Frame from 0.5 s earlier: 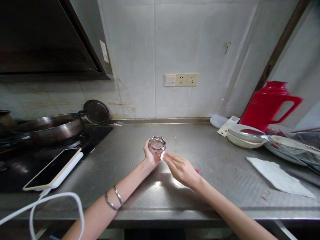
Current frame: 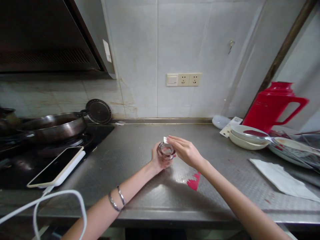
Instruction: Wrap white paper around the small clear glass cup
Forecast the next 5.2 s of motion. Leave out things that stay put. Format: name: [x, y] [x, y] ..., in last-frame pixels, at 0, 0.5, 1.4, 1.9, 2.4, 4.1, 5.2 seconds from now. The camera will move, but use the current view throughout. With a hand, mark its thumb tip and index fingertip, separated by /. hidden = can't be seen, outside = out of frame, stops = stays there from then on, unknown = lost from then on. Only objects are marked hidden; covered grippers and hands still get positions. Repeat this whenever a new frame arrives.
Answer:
small folded white paper: [166, 140] [166, 144] [165, 153] [161, 154] [161, 151] [162, 152] [167, 145]
left hand: [161, 142]/[172, 147] [166, 145]/[175, 154] [157, 145]/[166, 150] [157, 143]/[163, 150] unknown
right hand: [175, 146]/[166, 141] [173, 150]/[165, 147] [175, 160]/[164, 156] [166, 162]/[158, 159] [167, 159]/[159, 158] [169, 158]/[160, 156] [170, 154]/[163, 147]

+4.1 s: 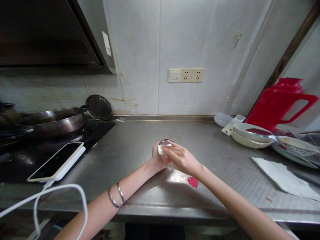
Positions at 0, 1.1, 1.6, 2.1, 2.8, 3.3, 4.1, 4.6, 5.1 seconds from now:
small folded white paper: [162, 149] [168, 142] [167, 143] [166, 147] [171, 147] [168, 143] [171, 149] [165, 147] [167, 142]
left hand: [163, 142]/[166, 148] [162, 137]/[168, 147] [161, 137]/[166, 146] [160, 136]/[167, 145] [159, 136]/[170, 143] [162, 139]/[170, 147] [161, 138]/[171, 145] [162, 136]/[169, 144] [165, 138]/[169, 147]
right hand: [170, 155]/[161, 153] [171, 151]/[163, 143] [171, 152]/[162, 146] [169, 156]/[161, 150] [177, 156]/[165, 151] [173, 151]/[165, 146] [178, 154]/[169, 150] [173, 156]/[161, 153] [172, 152]/[164, 147]

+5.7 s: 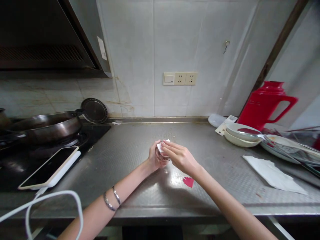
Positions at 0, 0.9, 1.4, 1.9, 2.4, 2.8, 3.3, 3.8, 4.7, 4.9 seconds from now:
small clear glass cup: [162, 152] [162, 149] [160, 144] [164, 145] [167, 146] [168, 145] [163, 143] [167, 144] stops
small folded white paper: [162, 145] [160, 146] [167, 146] [174, 137] [171, 138] stops
left hand: [160, 140]/[165, 148] [158, 140]/[162, 149] [155, 135]/[165, 142] [171, 148]/[163, 135] [172, 157]/[161, 131] [174, 157]/[163, 135] [171, 149]/[156, 134] [173, 153]/[163, 138] [173, 151]/[164, 138] [174, 154]/[165, 140]
right hand: [168, 155]/[160, 151] [166, 154]/[156, 149] [173, 149]/[168, 147] [176, 133]/[174, 134] [170, 138]/[167, 138] [171, 137]/[164, 138] [170, 137]/[165, 137] [173, 135]/[167, 136] [174, 137]/[170, 139] [172, 137]/[168, 140]

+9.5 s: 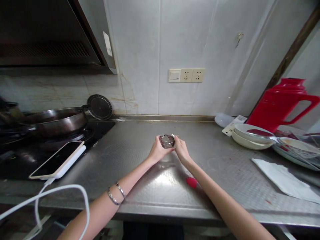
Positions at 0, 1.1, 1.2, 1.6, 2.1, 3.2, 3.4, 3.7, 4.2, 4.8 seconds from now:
left hand: [175, 150]/[164, 137] [176, 149]/[167, 136] [176, 150]/[171, 137] [177, 153]/[169, 139] [177, 151]/[167, 136] [175, 150]/[168, 135] [175, 151]/[171, 138] [174, 153]/[170, 141] [174, 150]/[163, 139] [173, 149]/[168, 138]
right hand: [175, 136]/[168, 140] [177, 134]/[172, 140] [179, 133]/[173, 138] [177, 135]/[172, 140] [177, 135]/[175, 143] [179, 134]/[176, 141] [178, 134]/[176, 140] [176, 135]/[173, 141] stops

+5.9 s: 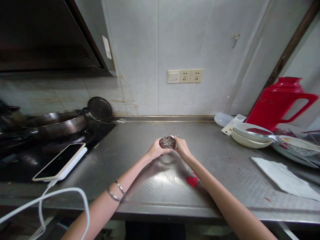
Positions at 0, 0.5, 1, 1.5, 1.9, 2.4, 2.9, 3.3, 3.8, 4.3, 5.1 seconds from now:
small clear glass cup: [167, 143] [161, 139] [155, 134] [162, 140] [169, 142] [210, 142] [233, 149] [235, 152] [234, 153] [233, 154] [232, 156]
small folded white paper: [173, 137] [170, 137] [168, 151] stops
left hand: [173, 151]/[169, 141] [167, 144]/[159, 137] [161, 140]/[153, 133] [167, 150]/[163, 136] [174, 154]/[170, 137] [214, 157]/[207, 138] [236, 165]/[225, 144] [238, 168]/[228, 148] [237, 169]/[227, 150] [235, 169]/[227, 151] [200, 145]/[188, 133]
right hand: [174, 136]/[171, 141] [171, 136]/[167, 141] [167, 144]/[167, 149] [170, 147]/[167, 136] [175, 149]/[173, 138] [215, 150]/[211, 139] [240, 158]/[234, 146] [242, 161]/[237, 149] [241, 162]/[233, 152] [240, 161]/[232, 153] [239, 137]/[231, 131]

